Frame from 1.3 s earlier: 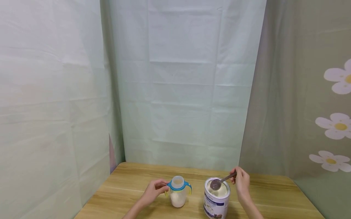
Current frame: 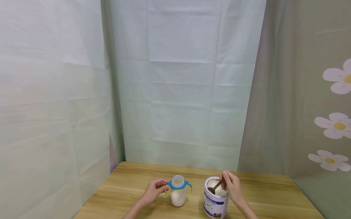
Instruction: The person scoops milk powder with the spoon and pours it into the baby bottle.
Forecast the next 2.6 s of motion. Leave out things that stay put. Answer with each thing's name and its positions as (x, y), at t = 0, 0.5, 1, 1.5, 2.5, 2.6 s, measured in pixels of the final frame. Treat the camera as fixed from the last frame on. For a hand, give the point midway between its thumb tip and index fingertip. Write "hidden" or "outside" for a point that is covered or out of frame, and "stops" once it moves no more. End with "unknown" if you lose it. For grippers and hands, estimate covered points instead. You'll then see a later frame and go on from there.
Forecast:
metal spoon: (217, 186) (219, 189) (218, 186) (223, 185) (224, 182) (224, 181)
right hand: (217, 177) (221, 177) (223, 175) (230, 177) stops

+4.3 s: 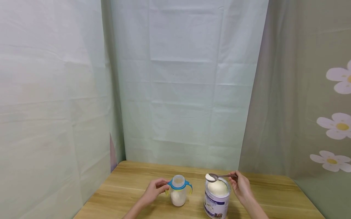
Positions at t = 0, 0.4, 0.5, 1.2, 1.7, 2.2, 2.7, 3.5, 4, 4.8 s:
metal spoon: (220, 176) (219, 176) (219, 176) (216, 175) (214, 175) (212, 175) (209, 175) (205, 175) (202, 176) (196, 175)
right hand: (228, 173) (227, 172) (227, 172) (224, 171) (222, 171) (220, 171) (217, 170) (212, 170) (209, 169) (204, 170)

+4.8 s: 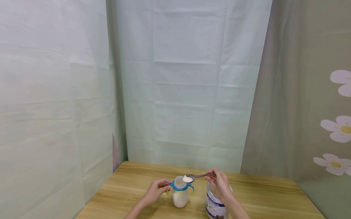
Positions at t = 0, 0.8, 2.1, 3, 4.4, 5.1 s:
metal spoon: (198, 176) (192, 176) (187, 179) (190, 177) (199, 176) (202, 177)
right hand: (205, 171) (197, 170) (182, 177) (191, 172) (204, 169) (209, 169)

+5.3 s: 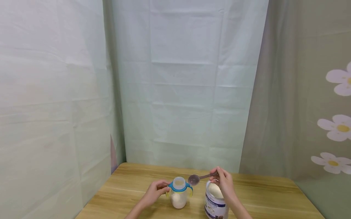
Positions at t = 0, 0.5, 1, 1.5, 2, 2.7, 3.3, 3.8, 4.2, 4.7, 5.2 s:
metal spoon: (202, 177) (204, 178) (207, 180) (209, 182) (211, 181) (216, 180) (217, 181) (220, 182) (221, 183) (223, 184) (223, 187)
right hand: (209, 170) (211, 170) (213, 172) (215, 173) (218, 173) (224, 173) (226, 173) (228, 175) (229, 175) (231, 177) (229, 179)

